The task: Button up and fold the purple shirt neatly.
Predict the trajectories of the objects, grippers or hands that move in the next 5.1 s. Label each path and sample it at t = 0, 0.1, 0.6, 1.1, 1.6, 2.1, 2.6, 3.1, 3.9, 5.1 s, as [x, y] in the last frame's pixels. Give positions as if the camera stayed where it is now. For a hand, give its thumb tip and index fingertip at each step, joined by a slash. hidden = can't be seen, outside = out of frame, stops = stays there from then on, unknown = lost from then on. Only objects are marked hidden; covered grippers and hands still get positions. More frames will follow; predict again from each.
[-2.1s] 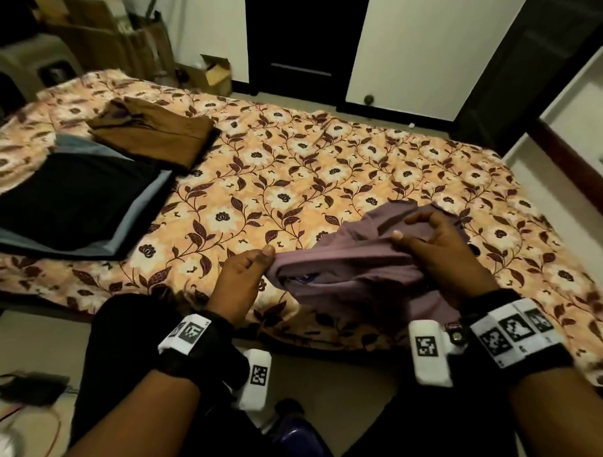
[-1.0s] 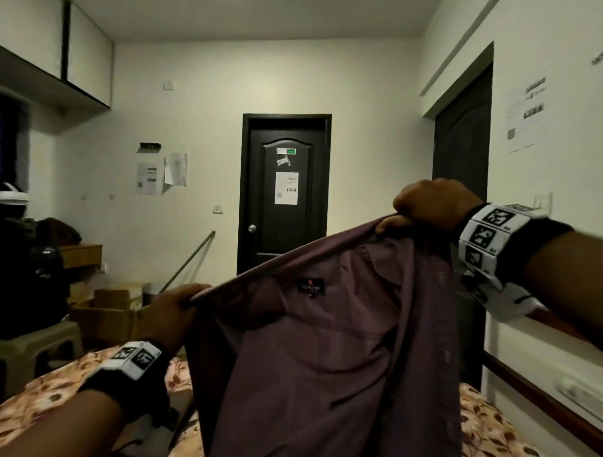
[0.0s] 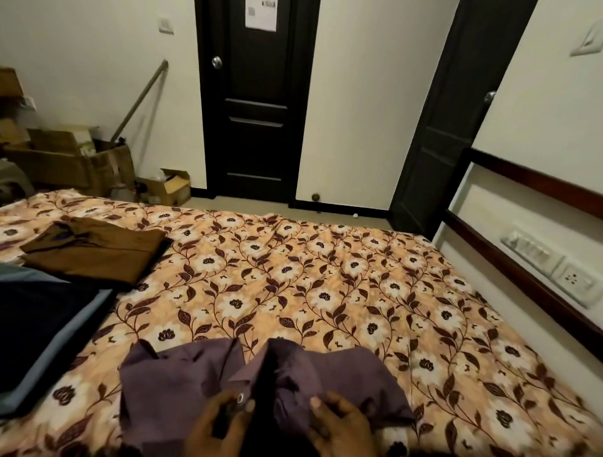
purple button-up shirt: [273, 391] [276, 393] [267, 400] [271, 402] [266, 413] [266, 424] [273, 424] [279, 429] [288, 432] [290, 419]
left hand: [259, 405]/[255, 402] [270, 407]/[269, 402] [277, 434]/[288, 400] [279, 434]/[287, 418] [271, 427]/[278, 412] [240, 426]/[247, 416] [253, 422]/[259, 400] [275, 437]/[282, 389] [275, 450]/[277, 426] [290, 412]/[288, 416]
right hand: [302, 408]/[304, 404] [298, 409]/[298, 402] [291, 414]/[287, 408] [292, 431]/[288, 424] [281, 416]/[284, 415] [301, 405]/[303, 401] [292, 420]/[284, 424] [288, 443]/[279, 438] [292, 446]/[280, 445] [304, 409]/[295, 397]

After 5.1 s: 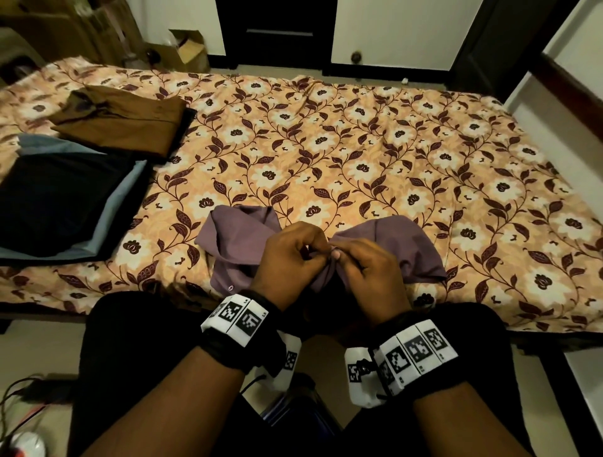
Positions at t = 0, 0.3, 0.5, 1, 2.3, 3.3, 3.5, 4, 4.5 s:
purple button-up shirt: [325, 259] [333, 252] [320, 260] [321, 188] [325, 216] [323, 218] [323, 217] [326, 212] [330, 214]
left hand: [325, 253]/[322, 256] [325, 240]/[338, 230] [279, 231]/[298, 212] [229, 10]/[239, 7] [311, 275]/[315, 267] [312, 276]/[308, 272] [311, 273]/[310, 264] [314, 272]/[321, 263] [321, 273]/[321, 274]
right hand: [339, 250]/[330, 242] [357, 230]/[351, 222] [357, 220]/[353, 218] [382, 84]/[379, 84] [324, 272]/[322, 266] [319, 274]/[313, 271] [321, 273]/[313, 267] [334, 266]/[333, 261] [327, 272]/[323, 266]

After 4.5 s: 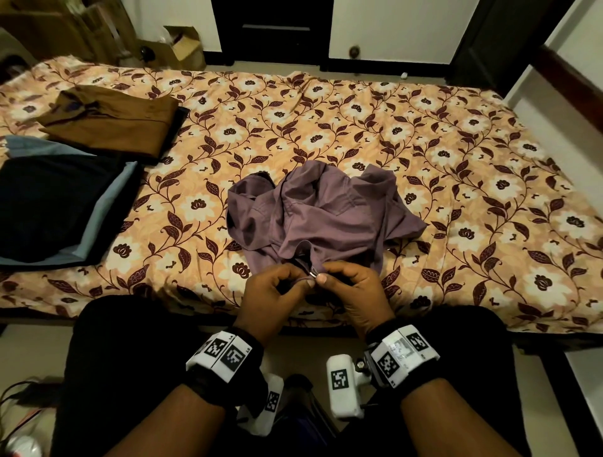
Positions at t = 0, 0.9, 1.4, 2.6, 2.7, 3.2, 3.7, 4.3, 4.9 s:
purple button-up shirt: [320, 219] [323, 218] [325, 220] [324, 220] [326, 220] [354, 201] [316, 125] [268, 200] [278, 204]
left hand: [310, 280]/[311, 281] [306, 282]/[309, 285] [301, 277]/[304, 289] [289, 250]/[284, 260] [297, 249]/[287, 256] [323, 136]/[326, 143] outside [254, 245]/[242, 222] [206, 245]/[202, 215]
right hand: [318, 278]/[314, 271] [316, 284]/[312, 281] [317, 280]/[316, 281] [343, 262]/[343, 268] [347, 263]/[348, 268] [424, 229]/[424, 232] [467, 126]/[455, 124] [347, 184]/[352, 186] [381, 193]/[374, 192]

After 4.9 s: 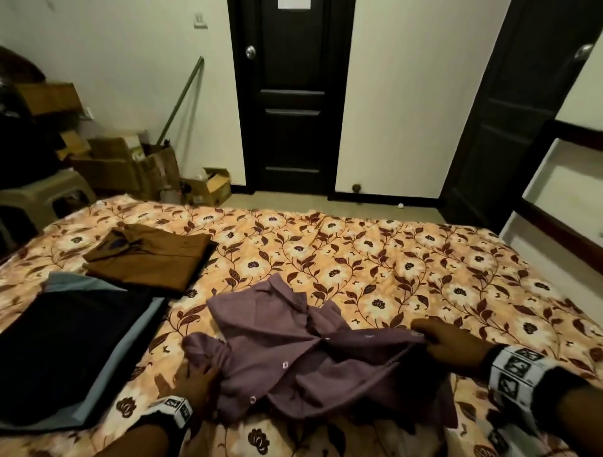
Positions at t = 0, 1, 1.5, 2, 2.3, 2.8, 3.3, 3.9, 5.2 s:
purple button-up shirt: [306, 358] [352, 355] [351, 382] [361, 378] [347, 400] [353, 389] [357, 399] [349, 428] [353, 417]
left hand: [221, 401]/[220, 359] [223, 281]/[235, 287] [204, 339]/[171, 312] [111, 391]/[99, 396] [262, 418]/[261, 407] [313, 390]/[308, 386] [350, 443]/[348, 455] outside outside
right hand: [419, 358]/[412, 357] [467, 279]/[460, 263] [496, 302]/[496, 251] unknown

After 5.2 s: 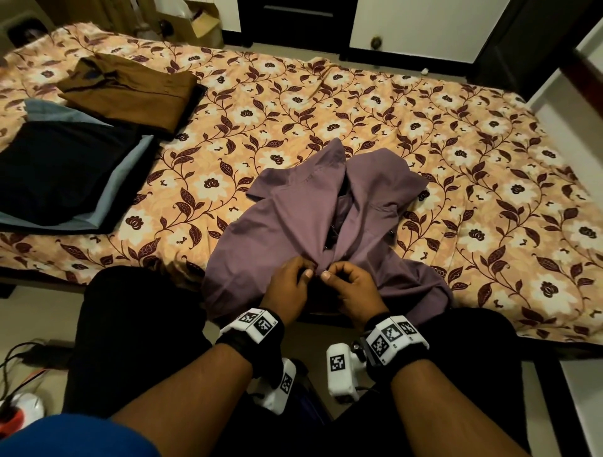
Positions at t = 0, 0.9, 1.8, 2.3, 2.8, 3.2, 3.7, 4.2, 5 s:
purple button-up shirt: [330, 231] [333, 218] [322, 222] stops
left hand: [307, 274]/[311, 273] [270, 250]/[277, 241] [310, 287]/[311, 271] [303, 290]/[306, 272] [298, 288]/[300, 273] [300, 287]/[299, 270] [302, 288]/[300, 268] [300, 288]/[299, 279] [298, 278]/[303, 281]
right hand: [322, 277]/[326, 278] [378, 262]/[387, 263] [313, 272]/[311, 273] [316, 283]/[314, 277] [317, 285]/[309, 277] [320, 282]/[313, 278] [319, 283]/[311, 278] [310, 290]/[307, 286] [312, 283]/[308, 278]

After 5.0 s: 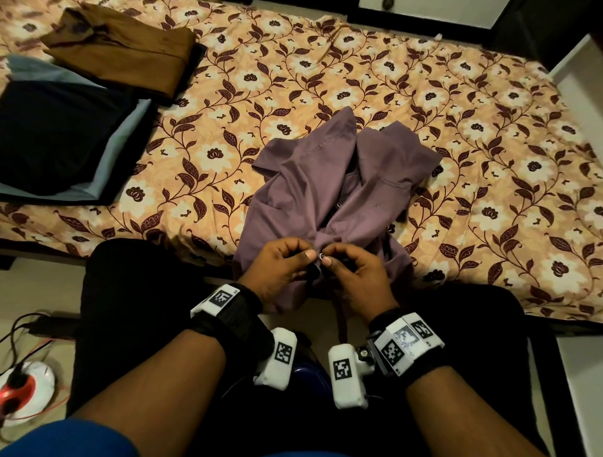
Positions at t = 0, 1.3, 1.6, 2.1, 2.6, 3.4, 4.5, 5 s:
left hand: [311, 254]/[316, 257] [294, 228]/[298, 221] [330, 258]/[333, 245] [318, 259]/[324, 246] [318, 265]/[321, 254] [320, 263]/[320, 261] [266, 232]/[277, 224] [311, 251]/[316, 243]
right hand: [325, 259]/[322, 254] [358, 244]/[351, 252] [340, 251]/[334, 244] [330, 265]/[326, 251] [330, 267]/[324, 254] [331, 261]/[325, 247] [348, 263]/[345, 262] [340, 256]/[333, 256]

